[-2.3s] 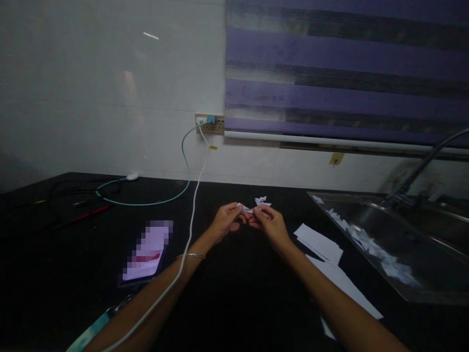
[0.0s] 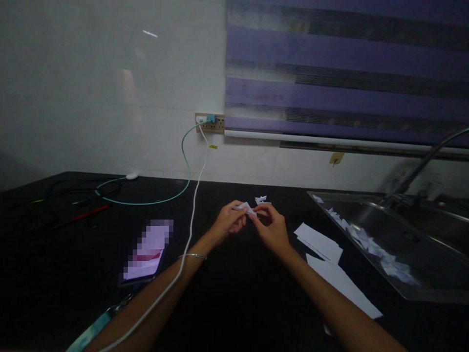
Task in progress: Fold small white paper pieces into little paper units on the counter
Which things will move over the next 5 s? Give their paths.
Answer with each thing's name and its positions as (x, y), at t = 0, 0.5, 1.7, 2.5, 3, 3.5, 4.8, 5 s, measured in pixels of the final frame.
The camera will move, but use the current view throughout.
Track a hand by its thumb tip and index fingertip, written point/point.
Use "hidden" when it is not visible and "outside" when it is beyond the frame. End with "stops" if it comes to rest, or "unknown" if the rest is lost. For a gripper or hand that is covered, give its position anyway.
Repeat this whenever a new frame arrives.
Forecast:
small folded white paper unit: (245, 208) (243, 215) (241, 208) (248, 206) (242, 209) (244, 214) (251, 222) (247, 216)
left hand: (247, 207)/(246, 209) (244, 215)/(242, 215) (249, 211)/(243, 220) (249, 207)/(246, 219) (239, 201)/(241, 207) (246, 209)/(250, 214) (252, 216)/(251, 225) (252, 215)/(251, 221)
right hand: (251, 215)/(255, 210) (250, 221)/(249, 221) (257, 211)/(254, 212) (254, 215)/(252, 217) (249, 217)/(245, 219) (248, 221)/(247, 223) (255, 220)/(254, 221) (255, 215)/(253, 215)

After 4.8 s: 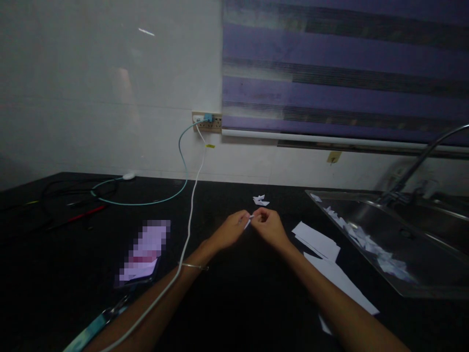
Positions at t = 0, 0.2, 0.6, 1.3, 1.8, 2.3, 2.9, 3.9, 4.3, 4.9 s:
small folded white paper unit: (248, 221) (245, 215) (242, 213) (247, 220) (248, 223) (246, 227) (246, 222) (244, 214) (245, 222) (244, 212)
left hand: (250, 215)/(249, 225) (249, 214)/(249, 220) (246, 210)/(246, 216) (248, 213)/(251, 219) (247, 220)/(243, 229) (242, 226)/(244, 231) (242, 221)/(242, 227) (248, 215)/(250, 225) (251, 221)/(248, 237) (248, 214)/(245, 226)
right hand: (253, 219)/(252, 220) (253, 214)/(251, 214) (252, 213)/(249, 214) (249, 213)/(249, 213) (251, 214)/(251, 217) (248, 217)/(248, 218) (248, 218)/(249, 212) (251, 217)/(249, 206) (248, 218)/(248, 219) (248, 218)/(245, 213)

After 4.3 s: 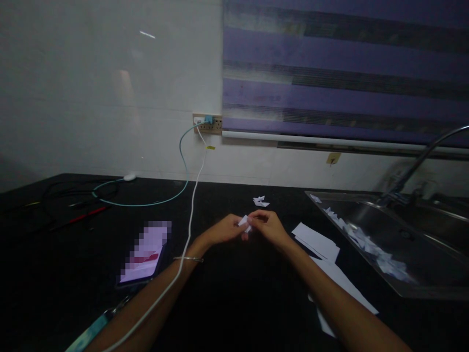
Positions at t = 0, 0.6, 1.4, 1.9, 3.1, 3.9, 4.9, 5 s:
small folded white paper unit: (245, 223) (244, 213) stops
left hand: (251, 222)/(248, 238) (248, 215)/(245, 227) (247, 212)/(244, 214) (246, 211)/(244, 209) (247, 211)/(249, 214) (245, 211)/(247, 209) (246, 212)/(244, 211) (246, 210)/(246, 213)
right hand: (248, 219)/(248, 220) (249, 219)/(245, 214) (253, 211)/(252, 212) (254, 212)/(255, 206) (252, 212)/(248, 213) (253, 211)/(252, 207) (256, 214)/(251, 212) (256, 215)/(251, 212)

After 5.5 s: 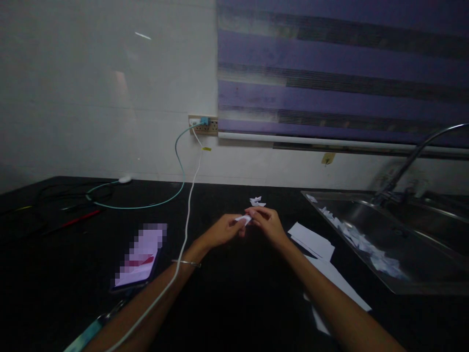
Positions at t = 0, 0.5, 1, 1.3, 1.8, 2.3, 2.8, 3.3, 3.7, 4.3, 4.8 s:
left hand: (246, 219)/(244, 233) (244, 217)/(242, 234) (242, 210)/(247, 222) (242, 211)/(242, 225) (243, 214)/(243, 221) (244, 224)/(246, 225) (247, 224)/(249, 224) (245, 219)/(247, 227) (248, 213)/(247, 223) (247, 222)/(246, 234) (248, 224)/(246, 213)
right hand: (250, 212)/(246, 212) (246, 216)/(245, 221) (245, 216)/(242, 217) (240, 222)/(238, 227) (243, 224)/(239, 227) (243, 223)/(241, 230) (243, 223)/(246, 230) (244, 224)/(248, 232) (248, 219)/(250, 227) (248, 220)/(243, 221) (251, 212)/(251, 216)

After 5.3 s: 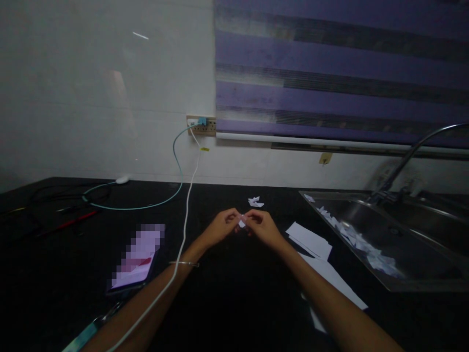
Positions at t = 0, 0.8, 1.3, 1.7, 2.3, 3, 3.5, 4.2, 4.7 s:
small folded white paper unit: (242, 221) (237, 207) (234, 210) (232, 211) (241, 218) (252, 205) (253, 205) (257, 207) (257, 207)
left hand: (243, 217)/(242, 223) (235, 203)/(235, 213) (235, 206)/(234, 218) (233, 206)/(232, 218) (241, 219)/(242, 226) (239, 215)/(238, 226) stops
right hand: (243, 218)/(243, 222) (243, 215)/(242, 217) (238, 220)/(238, 223) (240, 216)/(240, 218) (244, 219)/(246, 218) (258, 208)/(253, 209) (261, 208)/(256, 210) (297, 234)/(320, 251) (336, 328)/(317, 286)

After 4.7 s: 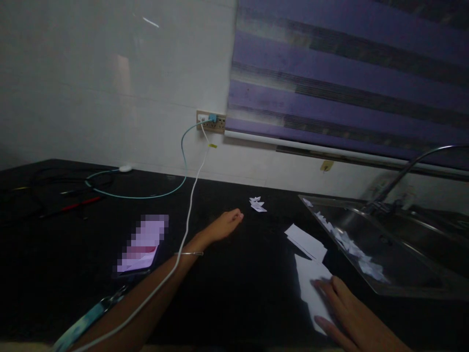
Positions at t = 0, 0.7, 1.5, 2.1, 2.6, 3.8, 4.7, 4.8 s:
small white paper sheet: (314, 284) (318, 266) (266, 242) (243, 216) (244, 212) (241, 214) (242, 218) (241, 219)
right hand: (327, 323)/(313, 284) (338, 292)/(317, 280) (280, 231)/(275, 228) (249, 211)/(251, 204) (247, 214)/(245, 209) (246, 213)/(245, 217) (247, 211)/(247, 223) (247, 212)/(247, 223)

